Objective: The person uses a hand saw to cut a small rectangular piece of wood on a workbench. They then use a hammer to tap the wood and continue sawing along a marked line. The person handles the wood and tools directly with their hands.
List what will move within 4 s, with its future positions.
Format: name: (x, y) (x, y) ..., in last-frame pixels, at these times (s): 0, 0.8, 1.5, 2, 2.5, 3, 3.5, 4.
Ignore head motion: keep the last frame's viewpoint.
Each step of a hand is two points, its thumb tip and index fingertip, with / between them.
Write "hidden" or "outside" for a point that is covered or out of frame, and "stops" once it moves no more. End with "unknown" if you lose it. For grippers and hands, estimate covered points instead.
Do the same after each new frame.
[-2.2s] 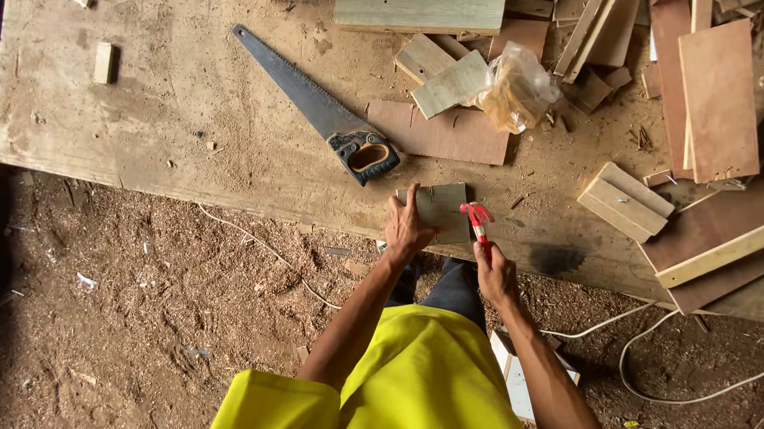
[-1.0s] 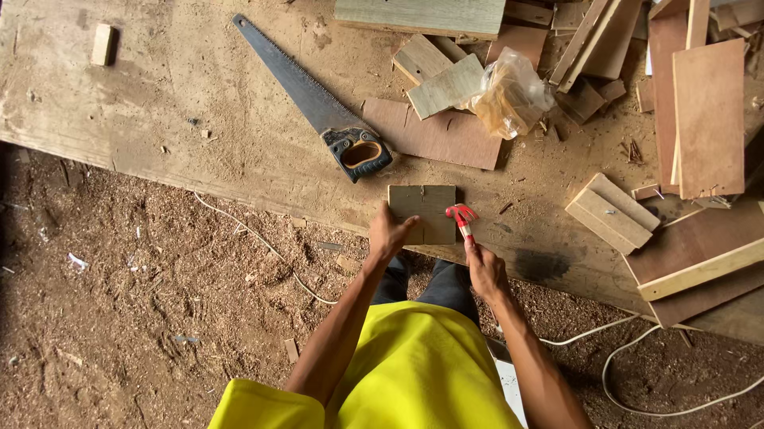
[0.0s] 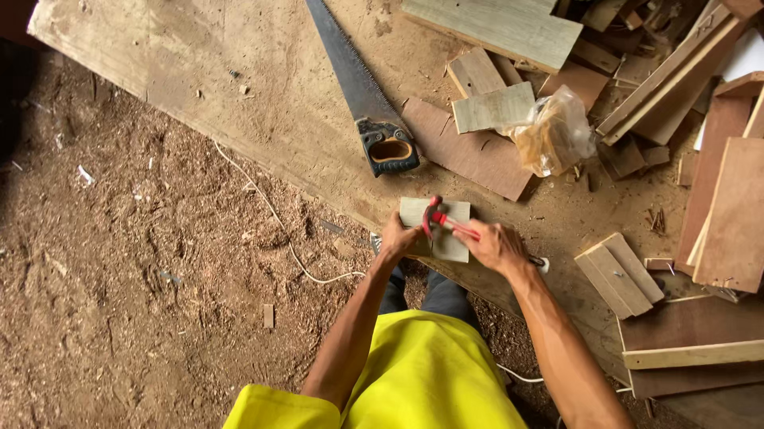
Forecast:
red claw hammer: (466, 231) (470, 237) (463, 218) (466, 221) (467, 225) (465, 227) (465, 216) (463, 213)
right hand: (457, 231)/(468, 234) (461, 243)/(476, 246) (465, 221)/(477, 239) (468, 222)/(479, 239) (468, 230)/(481, 245) (467, 229)/(478, 245) (466, 227)/(464, 229) (466, 215)/(475, 240)

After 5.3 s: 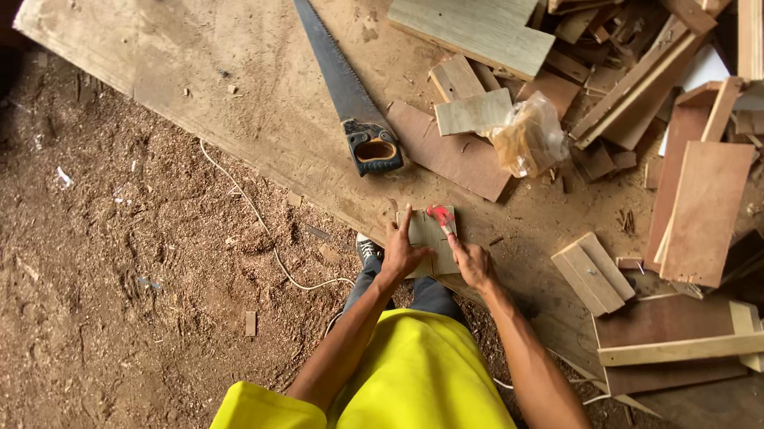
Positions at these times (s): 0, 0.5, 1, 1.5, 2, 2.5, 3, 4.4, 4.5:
small square gray-green wood piece with slits: (430, 241) (430, 237) (427, 238) (429, 240) (428, 241) (424, 242) (424, 235) (435, 208) (438, 208)
red claw hammer: (452, 237) (455, 226) (456, 229) (459, 237) (456, 231) (453, 225) (450, 221) (461, 235) (458, 248)
left hand: (433, 252)/(407, 203) (432, 245)/(410, 199) (434, 245)/(408, 199) (433, 244)/(411, 195) (435, 246)/(413, 195) (432, 250)/(412, 199) (426, 243)/(407, 195) (424, 221)/(423, 211) (424, 221)/(423, 210)
right hand: (454, 237)/(460, 262) (447, 231)/(461, 235) (450, 230)/(467, 244) (457, 234)/(464, 244) (458, 229)/(469, 250) (455, 226)/(470, 249) (451, 221)/(465, 245) (464, 238)/(478, 264) (457, 246)/(473, 264)

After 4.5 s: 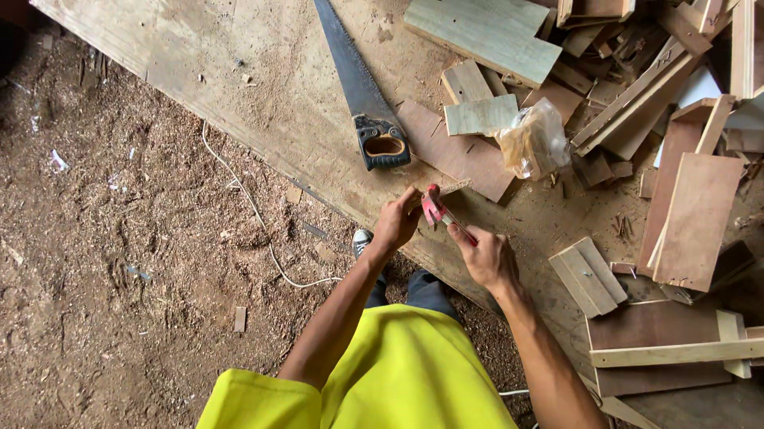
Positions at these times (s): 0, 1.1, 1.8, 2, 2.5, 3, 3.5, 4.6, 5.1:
small square gray-green wood piece with slits: (437, 194) (370, 205) (392, 203) (385, 200) (383, 192) (383, 207) (382, 204) (373, 204) (372, 197)
red claw hammer: (456, 228) (481, 209) (510, 244) (510, 244) (510, 244) (510, 244) (510, 244) hidden hidden
hand saw with black and orange handle: (361, 88) (361, 88) (380, 85) (366, 90) (236, 114) (258, 194) (265, 203) (248, 214) (221, 202)
left hand: (422, 206)/(422, 195) (326, 203)/(342, 204) (371, 201)/(367, 201) (376, 202)/(364, 199) (381, 201)/(368, 200) (377, 204)/(369, 206) (372, 204)/(368, 211) (381, 207)/(364, 220) (387, 202)/(354, 222)
right hand: (454, 227)/(467, 249) (479, 207)/(488, 215) (446, 167)/(442, 146) (431, 166)/(433, 157) (355, 140)/(354, 136) (371, 206)/(383, 209) (380, 217)/(389, 222) (387, 237)/(407, 240) (347, 222)/(369, 223)

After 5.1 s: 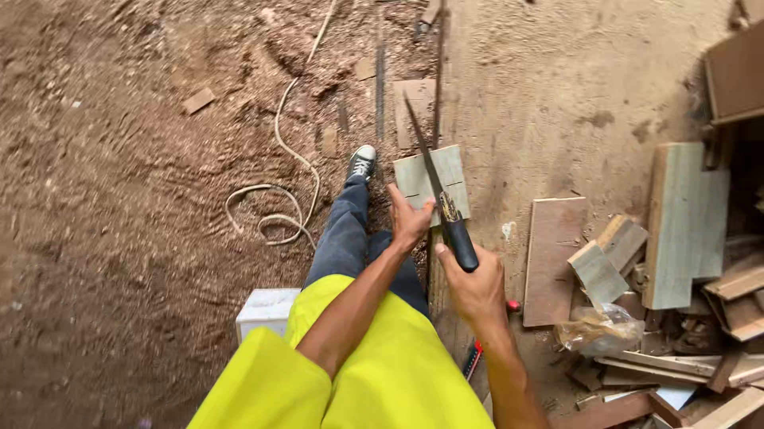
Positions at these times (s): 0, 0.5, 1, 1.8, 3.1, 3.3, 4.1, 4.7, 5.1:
small square gray-green wood piece with slits: (431, 186) (443, 197) (440, 197) (440, 197) (509, 264) (512, 264) (477, 221) (444, 197) (447, 200)
red claw hammer: hidden hidden hidden hidden (490, 330) (487, 322) (476, 304) (515, 266) (504, 263)
hand saw with black and orange handle: (439, 193) (450, 204) (450, 201) (445, 224) (471, 232) (474, 230) (463, 204) stops
left hand: (436, 204)/(392, 185) (441, 210)/(410, 193) (440, 209)/(401, 189) (444, 206)/(409, 195) (482, 265)/(470, 236) (487, 264)/(473, 236) (459, 227)/(438, 212) (434, 197)/(411, 184) (438, 193)/(422, 189)
right hand: (442, 252)/(454, 273) (446, 260)/(457, 268) (454, 272)/(475, 262) (448, 257)/(462, 264) (478, 327)/(485, 325) (472, 322)/(486, 322) (445, 304)/(465, 306) (474, 274)/(498, 277) (468, 267)/(487, 271)

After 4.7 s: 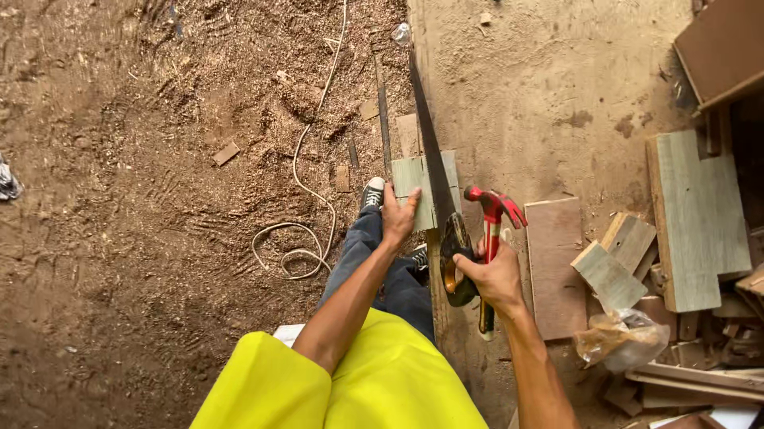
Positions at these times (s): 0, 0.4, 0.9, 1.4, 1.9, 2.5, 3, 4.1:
red claw hammer: (492, 244) (483, 243) (487, 238) (482, 220) (477, 227) (485, 227) (489, 208) (494, 206)
left hand: (418, 193)/(397, 184) (421, 188)/(408, 187) (425, 190)/(414, 191) (427, 193)/(411, 191) (442, 190)/(394, 180) (432, 204)/(434, 179) (443, 217)/(420, 175) (502, 272)/(503, 256)
right hand: (457, 260)/(480, 261) (449, 253)/(468, 256) (455, 250)/(478, 252) (455, 236)/(464, 236) (445, 240)/(455, 234) (452, 232)/(467, 224) (459, 215)/(472, 202) (471, 208)/(466, 211)

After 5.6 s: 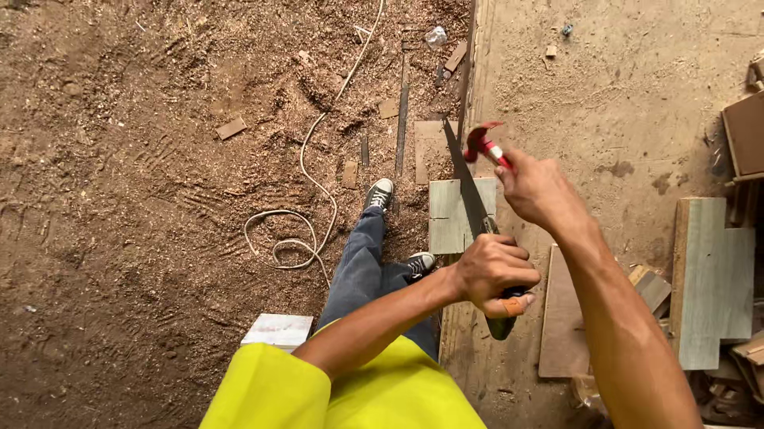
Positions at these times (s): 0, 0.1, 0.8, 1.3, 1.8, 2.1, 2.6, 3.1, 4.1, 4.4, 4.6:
small square gray-green wood piece with slits: (462, 216) (462, 216) (462, 216) (462, 216) (462, 216) (462, 216) (462, 216) (462, 216) (453, 223) (455, 215) (448, 222)
red claw hammer: (504, 163) (512, 155) (516, 160) (499, 176) (512, 174) (508, 177) (533, 218) stops
hand saw with black and orange handle: (474, 209) (474, 203) (477, 213) (475, 219) (482, 213) (478, 210) (477, 214) (483, 215) (459, 233) (467, 220) (472, 223)
left hand: (526, 293)/(521, 280) (525, 297)/(515, 284) (524, 297)/(513, 285) (527, 302)/(513, 289) (525, 297)/(514, 283) (518, 296)/(509, 283) (531, 301)/(522, 286) (520, 306)/(531, 268) (425, 197)/(422, 211) (431, 196)/(424, 203) (430, 197)/(424, 202)
right hand: (506, 162)/(506, 163) (504, 163)/(505, 163) (508, 160)/(508, 165) (504, 175)/(503, 168) (509, 175)/(510, 170) (506, 180)/(506, 179) (534, 230)/(541, 218) (520, 291)/(513, 270) (456, 312)/(457, 324) (466, 318)/(468, 331) (471, 309)/(472, 323)

